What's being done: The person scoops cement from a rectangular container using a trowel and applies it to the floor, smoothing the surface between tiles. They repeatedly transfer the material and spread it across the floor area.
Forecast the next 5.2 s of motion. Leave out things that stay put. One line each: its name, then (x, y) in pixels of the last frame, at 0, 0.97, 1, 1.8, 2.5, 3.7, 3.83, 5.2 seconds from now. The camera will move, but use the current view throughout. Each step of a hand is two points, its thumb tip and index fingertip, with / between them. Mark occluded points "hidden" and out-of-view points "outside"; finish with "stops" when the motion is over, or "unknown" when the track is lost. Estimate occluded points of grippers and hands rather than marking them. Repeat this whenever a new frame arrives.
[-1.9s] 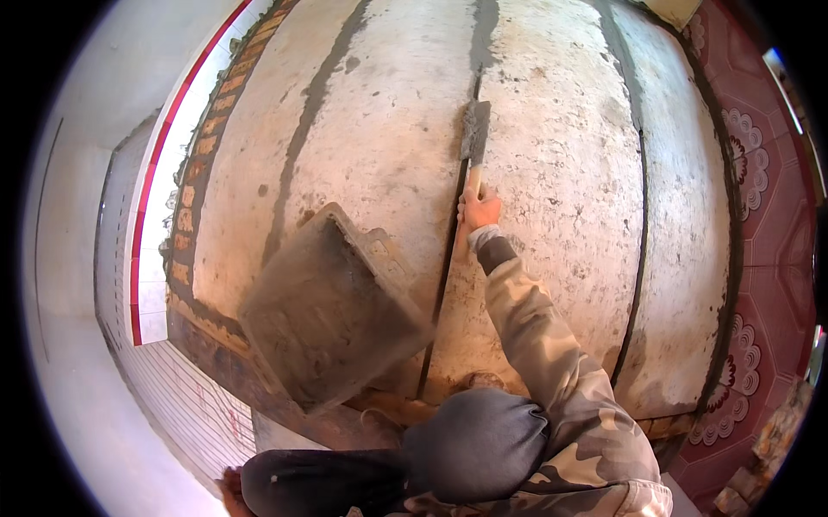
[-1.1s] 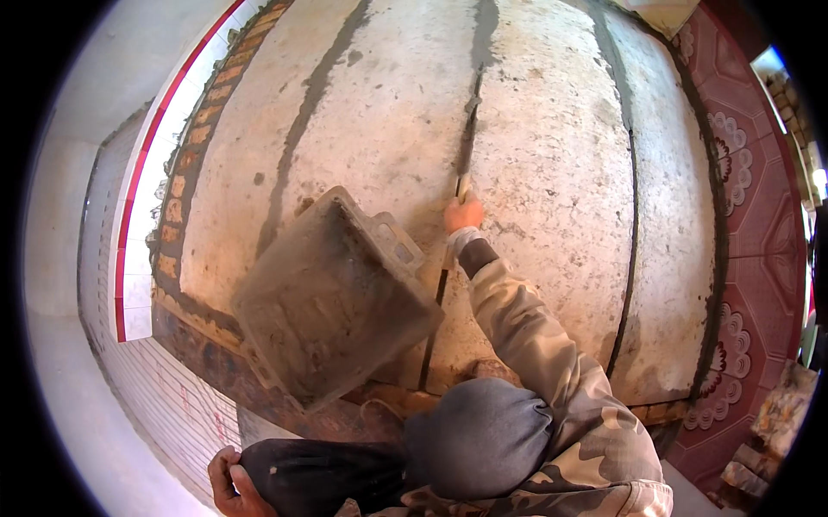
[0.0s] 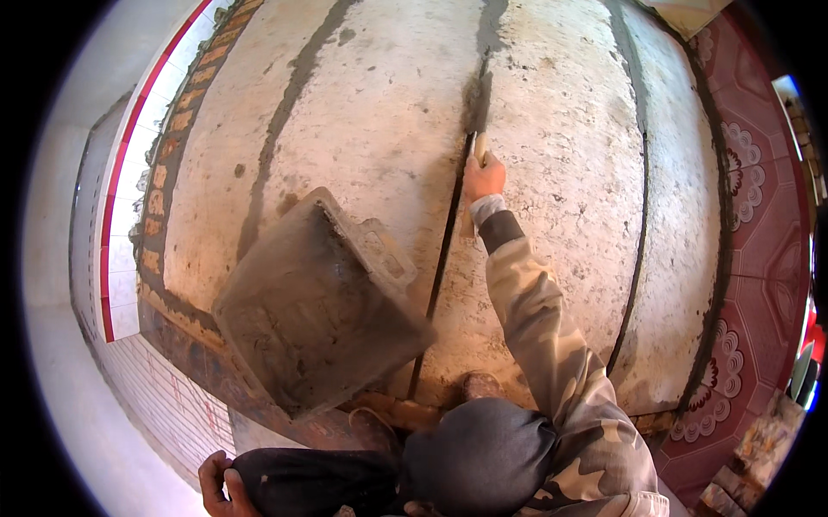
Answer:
mortar trowel with wooden handle: (481, 123) (451, 217) (452, 217) (457, 176) (453, 206) (461, 233) (456, 218) (338, 351)
left hand: (223, 472)/(222, 462) (227, 496)/(223, 480) (228, 496)/(224, 480) (227, 480)/(225, 468) (234, 476)/(229, 459) (248, 493)/(229, 471) (253, 497)/(229, 476) outside
right hand: (470, 156)/(471, 164) (446, 254)/(443, 243) (448, 251)/(445, 241) (450, 211)/(445, 207) (450, 246)/(443, 239) (456, 279)/(454, 272) (461, 273)/(460, 267) (364, 341)/(363, 329)

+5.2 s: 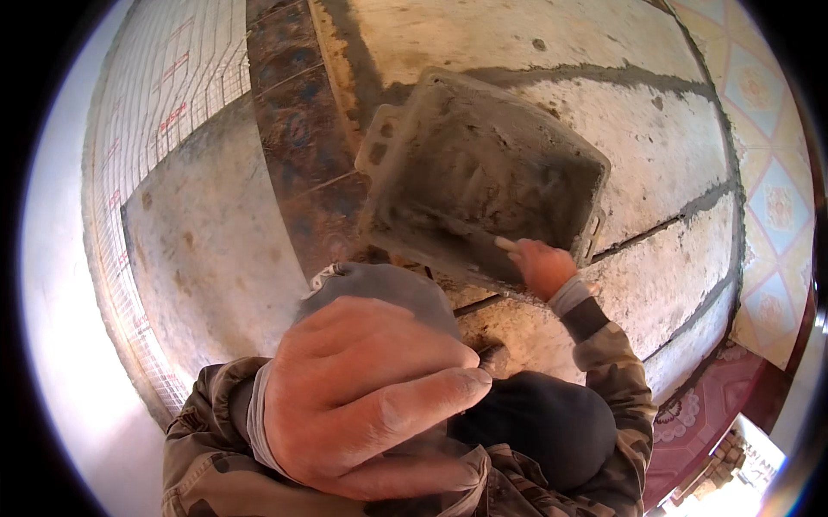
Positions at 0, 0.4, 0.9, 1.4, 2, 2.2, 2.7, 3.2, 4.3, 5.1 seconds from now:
mortar trowel with wooden handle: (476, 234) (462, 231) (483, 208) (459, 232) (473, 252) (530, 273) (595, 323) (594, 355) (649, 362) (643, 362)
left hand: (466, 484)/(472, 381) (456, 486)/(450, 381) (453, 477)/(452, 380) (445, 478)/(440, 368) (450, 442)/(480, 360) (467, 433)/(506, 352) (510, 426)/(514, 328) (543, 392)/(541, 320) (521, 236)/(497, 222) (536, 227)/(515, 214)
right hand: (515, 258)/(524, 251) (500, 247)/(514, 240) (510, 226)/(525, 227) (495, 250)/(514, 246) (509, 270)/(520, 284) (548, 306)/(540, 322) (577, 346)/(560, 352) (575, 372)/(559, 371) (632, 372)/(629, 372) (626, 371)/(623, 371)

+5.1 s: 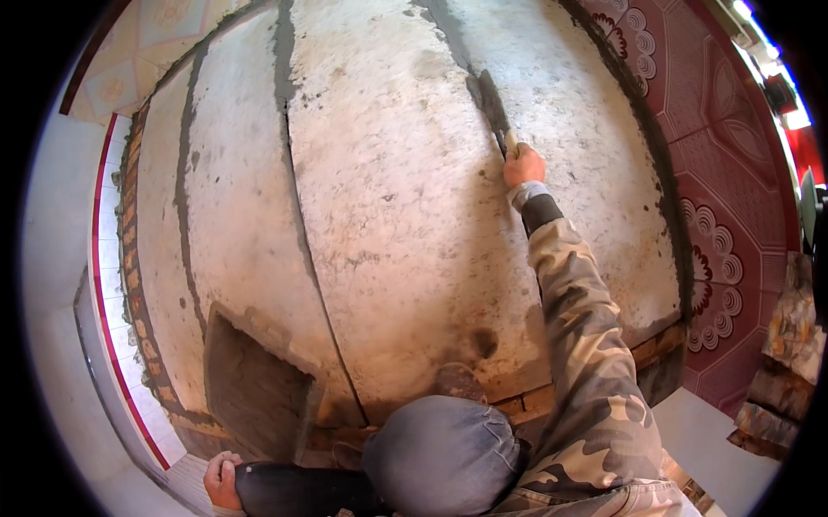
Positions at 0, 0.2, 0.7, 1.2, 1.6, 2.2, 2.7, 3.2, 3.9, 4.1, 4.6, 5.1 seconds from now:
mortar trowel with wooden handle: (499, 116) (494, 105) (490, 114) (488, 109) (489, 108) (487, 100) (507, 134) (506, 136) (513, 156) (508, 149) (524, 204) (494, 119)
left hand: (224, 463)/(230, 456) (225, 464)/(232, 458) (225, 468)/(232, 462) (226, 466)/(231, 459) (227, 466)/(231, 458) (228, 469)/(233, 462) (227, 459)/(231, 450) (226, 463)/(231, 454) (223, 463)/(228, 452) (224, 466)/(228, 453) (228, 453)/(232, 441) (223, 481)/(230, 473)
right hand: (511, 150)/(515, 151) (507, 136)/(510, 137) (504, 147)/(507, 142) (506, 141)/(506, 132) (499, 139)/(498, 145) (502, 128)/(504, 128) (523, 172)/(524, 172) (516, 174)/(520, 170) (525, 187)/(528, 176) (523, 178)/(522, 168) (535, 245)/(536, 235) (517, 148)/(519, 148)

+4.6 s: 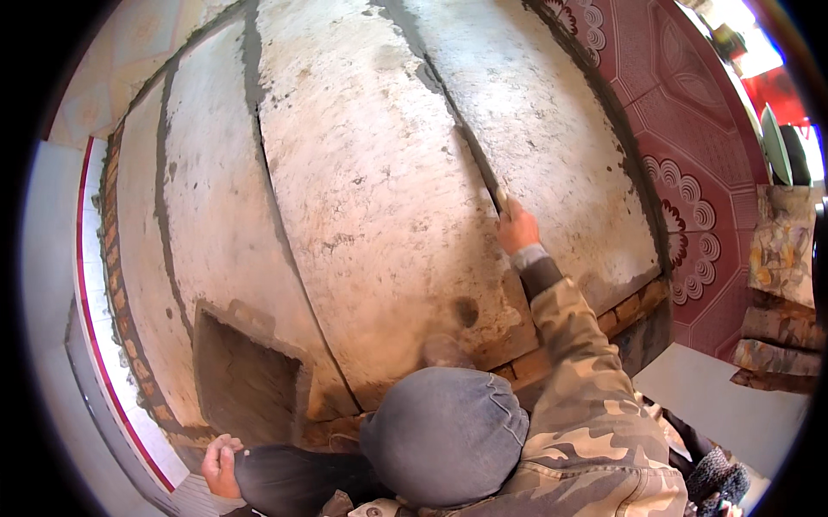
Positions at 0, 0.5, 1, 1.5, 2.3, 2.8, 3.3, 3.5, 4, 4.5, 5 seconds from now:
mortar trowel with wooden handle: (489, 176) (453, 101) (477, 131) (415, 188) (237, 359) (271, 354) (293, 407) (290, 408) (296, 395) (313, 255) (269, 116)
left hand: (223, 450)/(227, 439) (220, 480)/(227, 473) (241, 511)/(239, 502) outside (305, 457)/(306, 450) (301, 460)/(303, 453) (306, 461)/(307, 457) (306, 460)/(307, 455) (306, 462)/(310, 455) (295, 469)/(302, 461) (360, 516)/(375, 512)
right hand: (504, 214)/(504, 204) (477, 125)/(479, 126) (494, 153)/(502, 168) (449, 213)/(465, 226) (235, 353)/(239, 345) (275, 352)/(276, 337) (295, 397)/(287, 388) (288, 402)/(284, 385) (302, 389)/(329, 374) (348, 279)/(357, 287) (282, 149)/(285, 149)

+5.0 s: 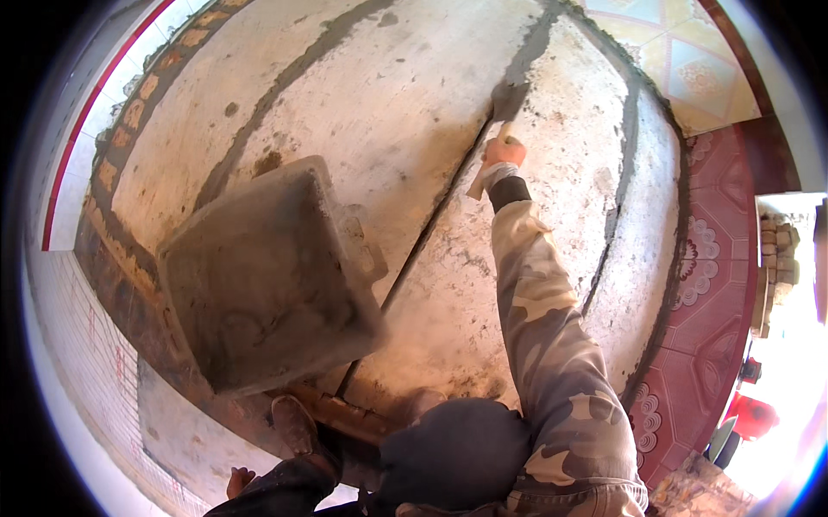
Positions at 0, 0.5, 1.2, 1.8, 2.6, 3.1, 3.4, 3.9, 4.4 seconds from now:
mortar trowel with wooden handle: (507, 114) (488, 133) (526, 102) (502, 148) (489, 109) (477, 175) (511, 148) (500, 118) (460, 215)
left hand: (223, 477)/(241, 482) (228, 476)/(240, 489) (243, 479)/(253, 482) (238, 459)/(246, 463) (254, 477)/(265, 483) (247, 450)/(254, 451) (253, 467)/(258, 467) (257, 469)/(262, 472) (256, 444)/(259, 444)
right hand: (484, 143)/(483, 144) (499, 167)/(501, 165) (525, 128)/(525, 132) (514, 184)/(511, 186) (492, 133)/(489, 142) (479, 207)/(475, 220) (517, 166)/(515, 185) (515, 145)/(517, 159) (482, 248)/(484, 262)

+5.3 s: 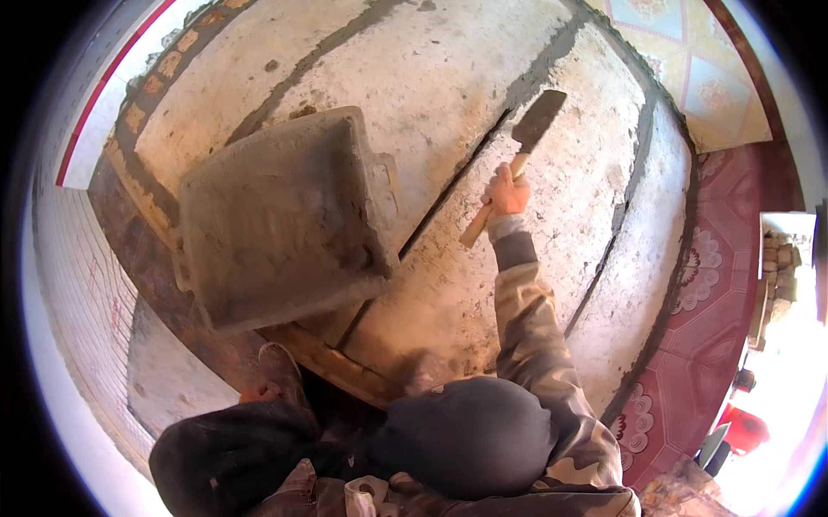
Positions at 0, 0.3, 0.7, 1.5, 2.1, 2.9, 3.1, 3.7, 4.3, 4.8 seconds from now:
mortar trowel with wooden handle: (529, 138) (488, 123) (354, 185) (312, 243) (277, 274) (293, 282) (426, 222) (515, 140) (535, 139) (493, 180)
left hand: (270, 392)/(272, 399) (281, 359)/(276, 356) (221, 329)/(234, 323) (201, 320)/(207, 313) (202, 317)/(209, 311) (208, 322)/(212, 310) (182, 333)/(185, 325) (150, 419)/(131, 401) (129, 401)/(135, 385) (138, 405)/(140, 381)
right hand: (496, 163)/(491, 169) (490, 186)/(490, 198) (392, 205)/(406, 201) (325, 253)/(336, 241) (302, 274)/(313, 260) (333, 300)/(349, 313) (449, 291)/(445, 295) (491, 164)/(490, 165) (528, 163)/(523, 169) (491, 218)/(489, 222)

